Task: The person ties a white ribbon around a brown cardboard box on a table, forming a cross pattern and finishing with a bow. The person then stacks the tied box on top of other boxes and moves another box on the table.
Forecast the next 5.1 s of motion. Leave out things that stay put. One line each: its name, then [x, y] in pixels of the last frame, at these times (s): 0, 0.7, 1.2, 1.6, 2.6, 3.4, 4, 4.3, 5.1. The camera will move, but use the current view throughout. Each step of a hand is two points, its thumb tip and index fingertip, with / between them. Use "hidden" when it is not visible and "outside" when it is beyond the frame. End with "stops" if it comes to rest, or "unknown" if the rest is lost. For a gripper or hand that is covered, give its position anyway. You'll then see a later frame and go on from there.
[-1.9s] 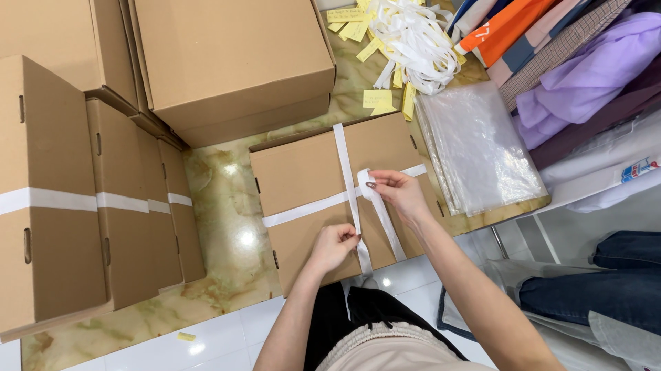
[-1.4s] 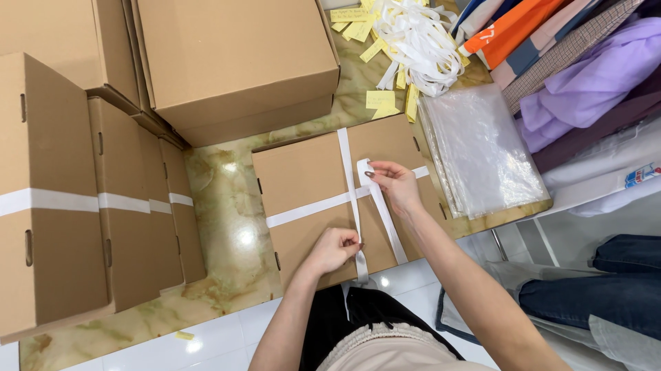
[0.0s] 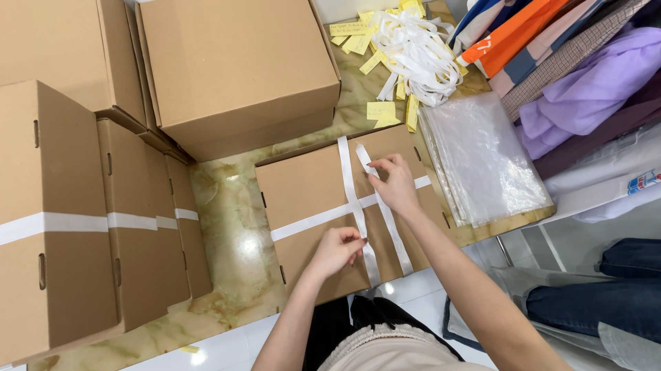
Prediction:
white ribbon: [358, 204] [353, 196] [342, 189] [339, 192] [334, 205] [335, 206] [340, 207] [342, 208] [351, 219]
left hand: [363, 244]/[364, 248] [335, 173]/[338, 178] [335, 215]/[324, 209] [333, 217]/[327, 214] [316, 212]/[311, 213] [343, 216]/[344, 216] [353, 238]/[353, 239] [358, 276]/[358, 277] [369, 331]/[368, 332]
right hand: [370, 177]/[371, 167] [366, 233]/[363, 237] [352, 157]/[348, 170] [335, 170]/[332, 174] [342, 209]/[331, 204] [342, 206]/[331, 199] [340, 203]/[330, 198] [339, 201]/[328, 199] [348, 198]/[345, 192]

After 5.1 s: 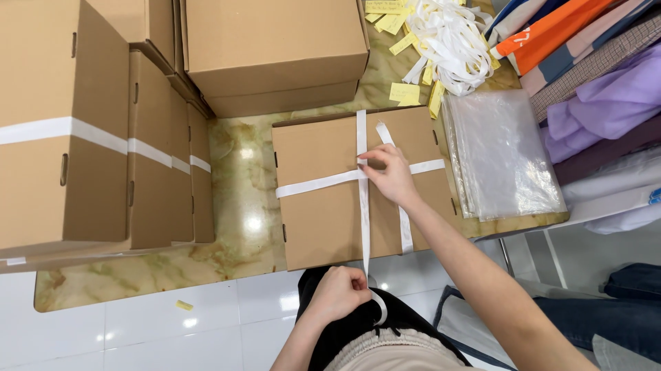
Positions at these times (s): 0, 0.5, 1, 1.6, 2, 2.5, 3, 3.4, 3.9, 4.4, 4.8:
white ribbon: [362, 185] [371, 180] [380, 170] [383, 168] [385, 156] [387, 153] [381, 159] [377, 153] [374, 155] [380, 152] [381, 152]
flat brown cardboard box: [362, 187] [362, 187] [362, 187] [358, 177] [355, 165] [355, 165] [357, 168] [358, 166] stops
left hand: [364, 295]/[362, 296] [362, 289]/[347, 296] [374, 180]/[365, 172] [371, 176]/[364, 171] [371, 169]/[366, 166] [375, 160]/[370, 169] [380, 154]/[373, 166] [379, 146]/[370, 156] [379, 120]/[372, 125] [377, 147]/[371, 120] [380, 158]/[376, 131]
right hand: [362, 166]/[360, 159] [403, 175]/[416, 178] [396, 158]/[408, 157] [392, 142]/[395, 140] [387, 126]/[393, 126] [409, 175]/[407, 173] [384, 183]/[382, 181] [382, 156]/[380, 153] [393, 148]/[397, 138] [382, 128]/[382, 132] [376, 116]/[377, 121]

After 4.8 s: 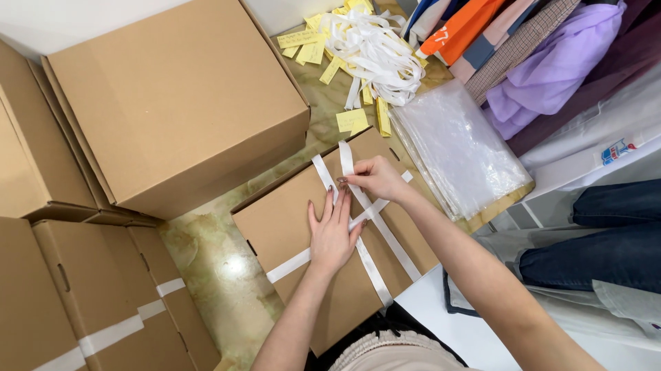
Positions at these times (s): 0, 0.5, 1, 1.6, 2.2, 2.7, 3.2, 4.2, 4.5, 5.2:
white ribbon: [364, 214] [362, 211] [358, 205] [359, 203] [358, 205] [358, 214] [361, 218] [361, 226] [357, 225] [357, 234]
left hand: [364, 220]/[349, 192] [363, 218]/[348, 190] [358, 212]/[339, 183] [364, 222]/[367, 197] [349, 244]/[362, 223] [381, 258]/[385, 252] [379, 296]/[402, 268] [391, 296]/[405, 289] [389, 295]/[402, 289] [380, 257]/[386, 251]
right hand: [344, 180]/[347, 185] [341, 171]/[342, 175] [340, 162]/[339, 165] [331, 160]/[330, 162] [334, 161]/[333, 164] [349, 175]/[347, 179] [357, 188]/[354, 191] [344, 166]/[339, 174] [334, 164]/[333, 176] [337, 193]/[339, 196]

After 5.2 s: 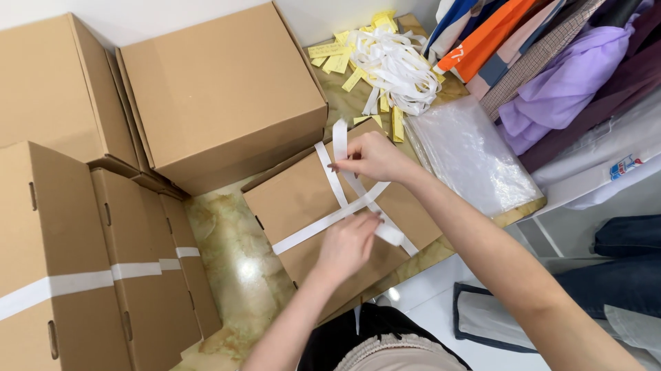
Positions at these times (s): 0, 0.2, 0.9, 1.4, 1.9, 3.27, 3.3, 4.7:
white ribbon: [353, 206] [365, 200] [358, 203] [360, 201] [356, 199] [352, 200] stops
left hand: [373, 230]/[379, 227] [362, 201]/[368, 200] [346, 183]/[344, 189] [356, 194]/[344, 200] [352, 199]/[346, 197] [338, 195]/[341, 192] [338, 195]/[340, 193] [313, 198]/[312, 204]
right hand: [338, 166]/[340, 170] [336, 174]/[352, 174] [372, 200]/[361, 169] [362, 170]/[359, 174] [335, 183]/[329, 187] [348, 190]/[347, 182] [348, 190]/[347, 180] [410, 192]/[412, 198]

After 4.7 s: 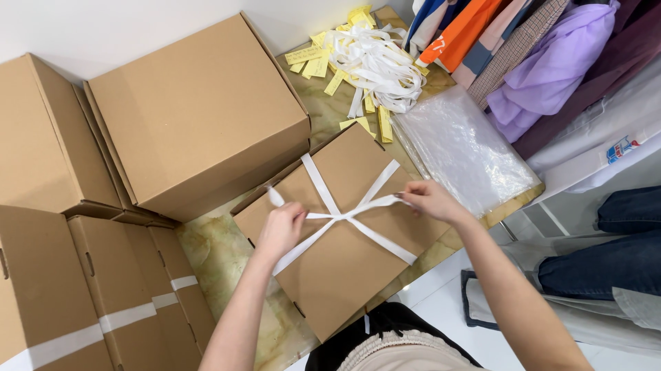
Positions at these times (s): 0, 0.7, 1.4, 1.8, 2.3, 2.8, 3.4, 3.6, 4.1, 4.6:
left hand: [302, 215]/[302, 221] [295, 231]/[295, 238] [317, 202]/[316, 205] [317, 221]/[329, 188] [333, 212]/[345, 209] [348, 210]/[348, 215] [346, 201]/[342, 223] [345, 201]/[343, 223] [350, 209]/[349, 227] [343, 206]/[347, 225]
right hand: [401, 198]/[403, 204] [420, 201]/[422, 203] [326, 215]/[330, 213] [326, 211]/[332, 212] [344, 207]/[343, 208] [347, 203]/[342, 201] [373, 217]/[375, 212] [371, 218]/[370, 207] [366, 214]/[366, 213] [354, 200]/[353, 198]

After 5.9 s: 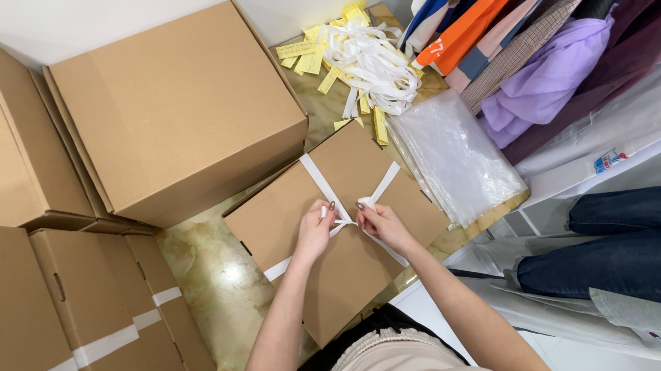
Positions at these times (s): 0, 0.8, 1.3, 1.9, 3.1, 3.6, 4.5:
left hand: [334, 208]/[333, 230] [353, 209]/[360, 223] [356, 211]/[366, 207] [343, 217]/[345, 216] [340, 224]/[338, 224] [341, 226]/[344, 226] [342, 224]/[341, 229]
right hand: [359, 206]/[360, 225] [355, 214]/[355, 226] [352, 224]/[356, 233] [355, 228]/[359, 208] [354, 218]/[352, 219] [351, 218]/[348, 220] [357, 216]/[364, 213]

